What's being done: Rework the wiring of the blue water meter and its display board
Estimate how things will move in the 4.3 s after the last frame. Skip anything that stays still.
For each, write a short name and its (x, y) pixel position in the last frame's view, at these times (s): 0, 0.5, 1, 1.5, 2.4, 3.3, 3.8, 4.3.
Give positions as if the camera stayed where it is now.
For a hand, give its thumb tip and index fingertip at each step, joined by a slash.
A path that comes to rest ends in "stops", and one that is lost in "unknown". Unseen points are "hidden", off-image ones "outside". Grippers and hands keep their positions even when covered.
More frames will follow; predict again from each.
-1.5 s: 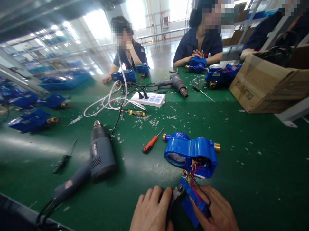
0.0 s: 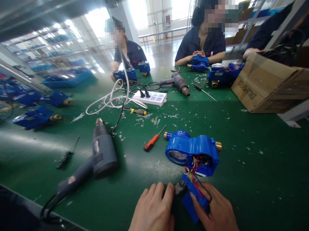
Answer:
blue-handled cutting pliers: (176, 192) (175, 190) (174, 179) (174, 178) (173, 178) (174, 191) (172, 195) (160, 172)
left hand: (160, 215)/(172, 187) (164, 215)/(174, 185) (167, 181)/(176, 172) (168, 180)/(175, 172) (167, 180)/(174, 171) (162, 207)/(174, 184) (166, 207)/(177, 194) (172, 187)/(177, 173)
right hand: (197, 198)/(193, 188) (197, 195)/(193, 187) (196, 192)/(192, 180) (196, 190)/(193, 181) (195, 188)/(192, 181) (196, 194)/(194, 185) stops

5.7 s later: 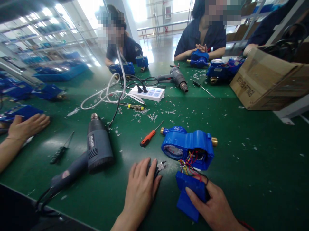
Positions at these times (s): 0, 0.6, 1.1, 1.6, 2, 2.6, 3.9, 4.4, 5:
blue-handled cutting pliers: (156, 171) (171, 186) (174, 182) (172, 182) (170, 186) (157, 185) (180, 187) (177, 187) (177, 184)
blue display board module: (190, 194) (194, 201) (195, 201) (194, 202) (193, 200) (191, 198) (196, 203) (191, 200) (187, 195)
left hand: (158, 177)/(157, 162) (166, 193)/(177, 178) (166, 184)/(177, 172) (165, 186)/(176, 175) (164, 190)/(177, 179) (154, 192)/(162, 174) (174, 196)/(182, 180) (169, 198)/(180, 178) (166, 192)/(178, 173)
right hand: (189, 189)/(188, 179) (190, 190)/(187, 179) (191, 191)/(187, 178) (191, 190)/(187, 178) (190, 192)/(187, 181) (189, 192)/(187, 181) (208, 201)/(198, 189) (200, 202)/(192, 186) (194, 194)/(187, 180)

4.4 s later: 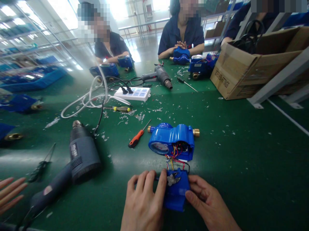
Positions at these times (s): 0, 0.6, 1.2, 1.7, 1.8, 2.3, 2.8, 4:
left hand: (156, 192)/(166, 171) (154, 187)/(165, 167) (156, 187)/(166, 169) (158, 189)/(166, 170) (159, 189)/(167, 171) (159, 186)/(167, 169) (158, 184)/(168, 170) (156, 181)/(164, 165)
right hand: (184, 190)/(177, 176) (179, 184)/(174, 172) (180, 185)/(172, 172) (183, 186)/(174, 171) (183, 185)/(174, 172) (183, 185)/(172, 175) (182, 185)/(173, 175) (180, 185)/(173, 173)

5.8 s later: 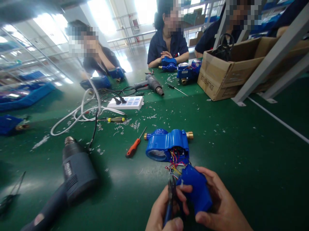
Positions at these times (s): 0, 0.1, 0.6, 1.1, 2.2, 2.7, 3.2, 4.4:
blue-handled cutting pliers: (170, 198) (163, 196) (160, 171) (167, 161) (165, 167) (161, 169) (163, 177) (162, 169)
blue display board module: (195, 188) (194, 185) (198, 175) (197, 168) (193, 175) (195, 174) (191, 178) (189, 178)
left hand: (179, 218)/(180, 196) (174, 210)/(172, 189) (161, 182)/(166, 166) (164, 169)/(170, 154) (159, 175)/(169, 161) (154, 179)/(163, 162) (158, 183)/(165, 168) (155, 172)/(166, 162)
right hand: (198, 211)/(197, 170) (196, 209)/(198, 170) (199, 184)/(195, 156) (203, 179)/(197, 151) (204, 191)/(194, 163) (206, 189)/(198, 164) (202, 193)/(194, 174) (200, 193)/(193, 173)

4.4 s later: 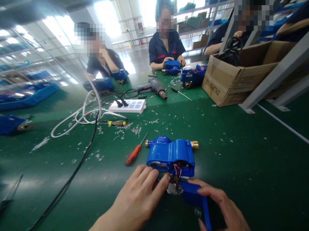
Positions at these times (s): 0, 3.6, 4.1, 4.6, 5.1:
blue-handled cutting pliers: (164, 185) (164, 213) (165, 201) (166, 189) (167, 178)
blue display board module: (195, 197) (191, 217) (211, 199) (206, 195) (205, 191)
left hand: (157, 189)/(169, 177) (173, 230)/(180, 224) unknown
right hand: (207, 216)/(199, 193) (205, 221)/(189, 199) (211, 217)/(216, 177) (201, 193)/(201, 190) (198, 187)/(194, 181)

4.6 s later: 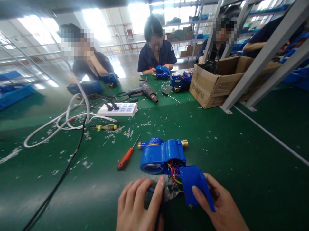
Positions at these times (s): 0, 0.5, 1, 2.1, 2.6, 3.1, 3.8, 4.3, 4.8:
blue-handled cutting pliers: (160, 186) (160, 175) (163, 168) (153, 176) (154, 178) (154, 177) (153, 179) (154, 186) (148, 188)
blue display board module: (196, 186) (195, 182) (194, 178) (184, 189) (185, 193) (185, 193) (184, 192) (183, 191) (185, 189)
right hand: (192, 184)/(192, 183) (188, 179)/(185, 175) (191, 172)/(186, 169) (179, 197)/(171, 176) (179, 200)/(174, 175) (179, 199)/(174, 175) (181, 192)/(179, 173) (181, 189)/(179, 174) (182, 186)/(181, 172)

